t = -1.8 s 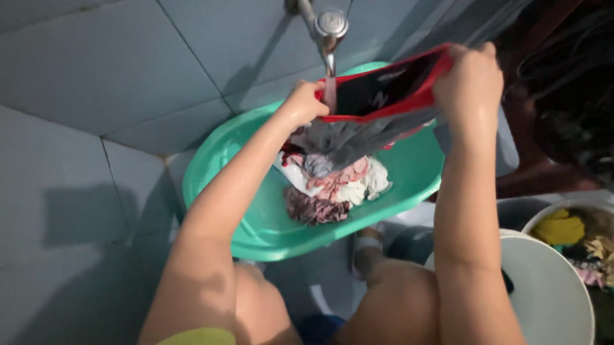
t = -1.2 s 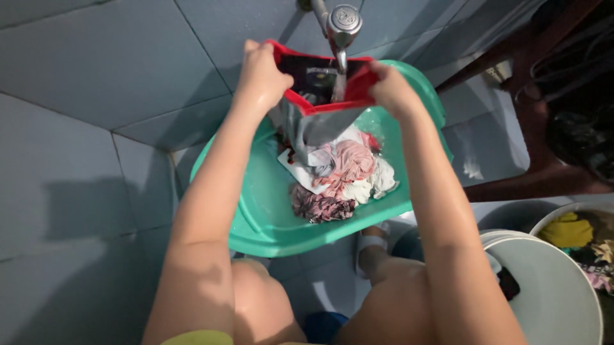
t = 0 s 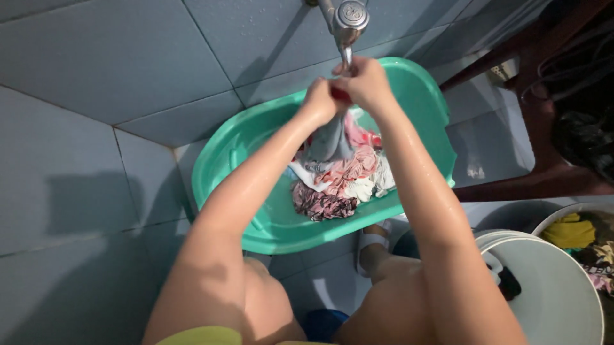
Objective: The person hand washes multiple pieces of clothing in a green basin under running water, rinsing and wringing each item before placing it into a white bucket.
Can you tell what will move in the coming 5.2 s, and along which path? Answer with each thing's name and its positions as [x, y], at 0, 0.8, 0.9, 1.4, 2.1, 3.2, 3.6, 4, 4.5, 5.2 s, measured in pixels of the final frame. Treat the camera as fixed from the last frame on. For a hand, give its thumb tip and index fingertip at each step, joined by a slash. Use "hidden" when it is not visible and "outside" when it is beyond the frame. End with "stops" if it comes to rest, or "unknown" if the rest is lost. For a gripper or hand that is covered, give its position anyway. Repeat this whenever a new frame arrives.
grey and pink garment with red trim: [332, 125] [270, 62] [265, 74] [340, 100] [345, 110] [345, 135] [355, 125] [336, 165] [542, 293] [512, 299]
white garment: [307, 172] [307, 172] [307, 172] [307, 172] [307, 172] [307, 172] [307, 172] [307, 172] [322, 148] [291, 181]
light pink patterned garment: [349, 170] [349, 170] [349, 170] [349, 170] [349, 170] [349, 170] [349, 170] [349, 170] [349, 170] [314, 189]
maroon garment: [291, 134] [291, 134] [291, 134] [291, 134] [291, 134] [291, 134] [291, 134] [291, 134] [291, 134] [329, 122]
left hand: [348, 100]/[342, 94] [221, 22]/outside [198, 41]/[184, 30] [346, 134]/[308, 83] [340, 97]/[339, 83] [354, 165]/[345, 125] [321, 107]/[329, 101] [328, 142]/[342, 148] [334, 132]/[326, 119] [290, 218]/[279, 219]
right hand: [340, 82]/[346, 73] [335, 101]/[331, 99] [345, 91]/[338, 91] [352, 107]/[346, 80] [371, 95]/[334, 107] [362, 114]/[338, 108] [348, 124]/[356, 109] [325, 169]/[329, 152] [538, 269]/[555, 260] [337, 118]/[332, 117]

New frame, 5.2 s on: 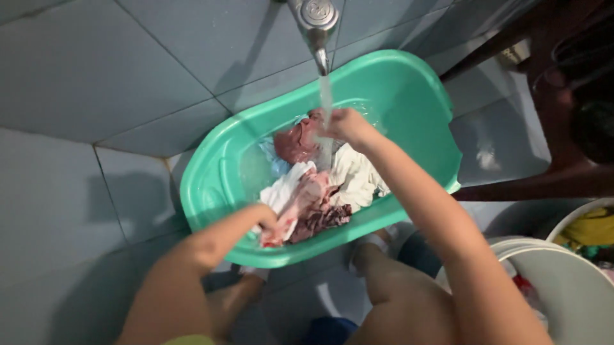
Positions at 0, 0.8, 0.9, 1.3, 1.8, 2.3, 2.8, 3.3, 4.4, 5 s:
light blue printed garment: [272, 155] [272, 155] [318, 165] [318, 134] [310, 118] [313, 150] [316, 142] [303, 137] [312, 137] [305, 132]
maroon garment: [300, 139] [339, 134] [343, 139] [343, 140] [334, 164] stops
left hand: [289, 224]/[278, 226] [329, 196]/[326, 187] [315, 176]/[308, 167] [330, 104]/[329, 91] [280, 77]/[274, 61] [310, 125]/[297, 111] [325, 104]/[319, 107] [310, 107]/[311, 101] [270, 143]/[270, 125] [326, 101]/[327, 99]
right hand: [324, 122]/[320, 121] [320, 125]/[315, 123] [320, 122]/[314, 121] [328, 128]/[336, 106] [342, 117]/[348, 111] [333, 94]/[336, 98] [318, 134]/[332, 130] [321, 123]/[319, 120] [364, 126]/[355, 103] [331, 108]/[320, 97]

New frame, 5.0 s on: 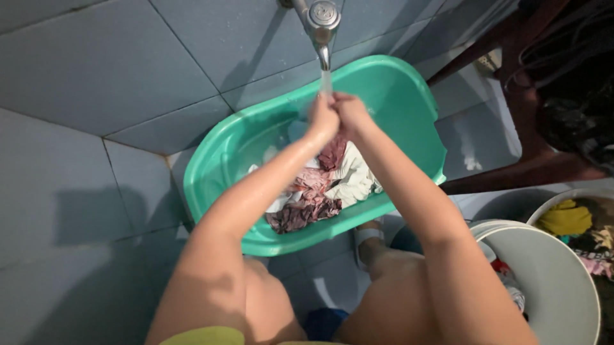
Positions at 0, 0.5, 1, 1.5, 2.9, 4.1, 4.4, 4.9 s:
light blue printed garment: [307, 129] [316, 139] [311, 132] [326, 97] [338, 120] [506, 243] [495, 260] [495, 260]
grey and pink garment with red trim: [371, 134] [371, 134] [371, 134] [371, 134] [371, 134] [371, 134] [371, 134] [353, 123]
maroon garment: [333, 151] [333, 151] [333, 151] [333, 151] [333, 151] [333, 151] [348, 128] [281, 139]
left hand: [325, 101]/[327, 100] [307, 111]/[309, 112] [302, 118]/[307, 106] [326, 66]/[318, 69] [322, 119]/[331, 95] [350, 170]/[364, 154] [339, 161]/[342, 150] [285, 157]/[274, 141]
right hand: [331, 107]/[321, 97] [329, 114]/[325, 113] [333, 95]/[335, 92] [305, 125]/[322, 89] [353, 100]/[337, 102] [513, 242]/[544, 235] [510, 276]/[528, 267] [362, 125]/[371, 114]

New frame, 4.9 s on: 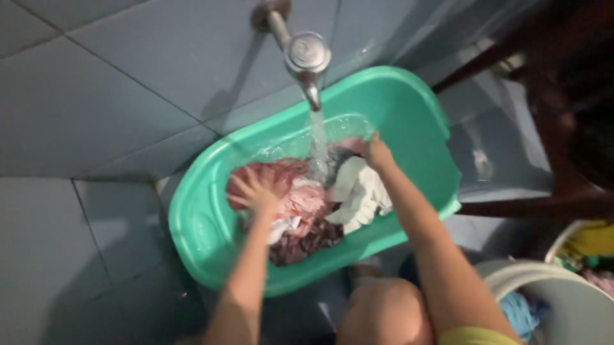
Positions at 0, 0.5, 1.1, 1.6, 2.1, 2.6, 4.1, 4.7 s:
grey and pink garment with red trim: [350, 149] [347, 161] [372, 166] [322, 194] [316, 168] [311, 173] [354, 169] [361, 170]
maroon garment: [267, 179] [267, 174] [220, 301] stops
left hand: [277, 186]/[265, 169] [300, 194]/[292, 183] [303, 148]/[290, 142] [318, 159]/[323, 147] [315, 143]/[308, 121] [259, 148]/[262, 136] [322, 151]/[313, 132] [316, 159]/[314, 143]
right hand: [362, 147]/[372, 135] [345, 149]/[357, 153] [435, 127]/[457, 120] [351, 169]/[359, 157] [325, 152]/[316, 140] [357, 157]/[353, 148] [435, 156]/[408, 125] [435, 145]/[418, 119]

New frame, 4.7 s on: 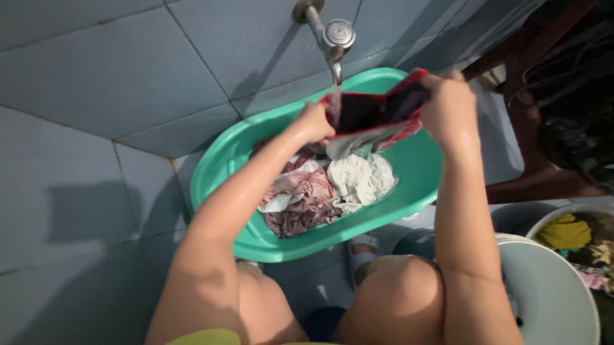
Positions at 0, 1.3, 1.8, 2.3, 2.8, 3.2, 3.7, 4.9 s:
grey and pink garment with red trim: [374, 117] [319, 117] [272, 83] [317, 111] [347, 132] [327, 114] [312, 178] [489, 282]
left hand: [329, 128]/[327, 115] [324, 95]/[322, 94] [239, 66]/[233, 50] [317, 135]/[299, 109] [356, 137]/[352, 108] [308, 97]/[320, 91] [326, 147]/[338, 150] [340, 141]/[335, 134]
right hand: [429, 104]/[417, 84] [332, 133]/[347, 94] [320, 115]/[320, 99] [338, 121]/[330, 93] [361, 114]/[334, 122] [358, 110]/[346, 105] [313, 205]/[310, 193] [423, 179]/[424, 172]

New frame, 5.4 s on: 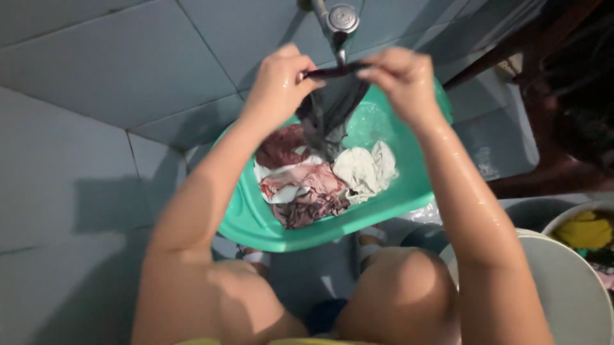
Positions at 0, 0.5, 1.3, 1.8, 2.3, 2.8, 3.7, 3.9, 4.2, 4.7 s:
dark grey garment with black waistband: [331, 103] [337, 138] [331, 128] [333, 134] [322, 128] [322, 131] [295, 95] [316, 105] [344, 106] [361, 118]
left hand: [321, 85]/[314, 74] [318, 157]/[313, 157] [334, 107]/[333, 94] [335, 110]/[330, 95] [298, 137]/[283, 106] [338, 89]/[335, 85] [221, 81]/[214, 80] [294, 135]/[279, 98] [329, 113]/[323, 97] [351, 118]/[366, 88]
right hand: [363, 81]/[364, 75] [361, 117]/[366, 112] [342, 111]/[334, 101] [347, 114]/[337, 102] [369, 116]/[362, 109] [342, 103]/[353, 71] [335, 102]/[338, 77] [329, 101]/[330, 70] [367, 111]/[364, 83] [372, 98]/[348, 102]

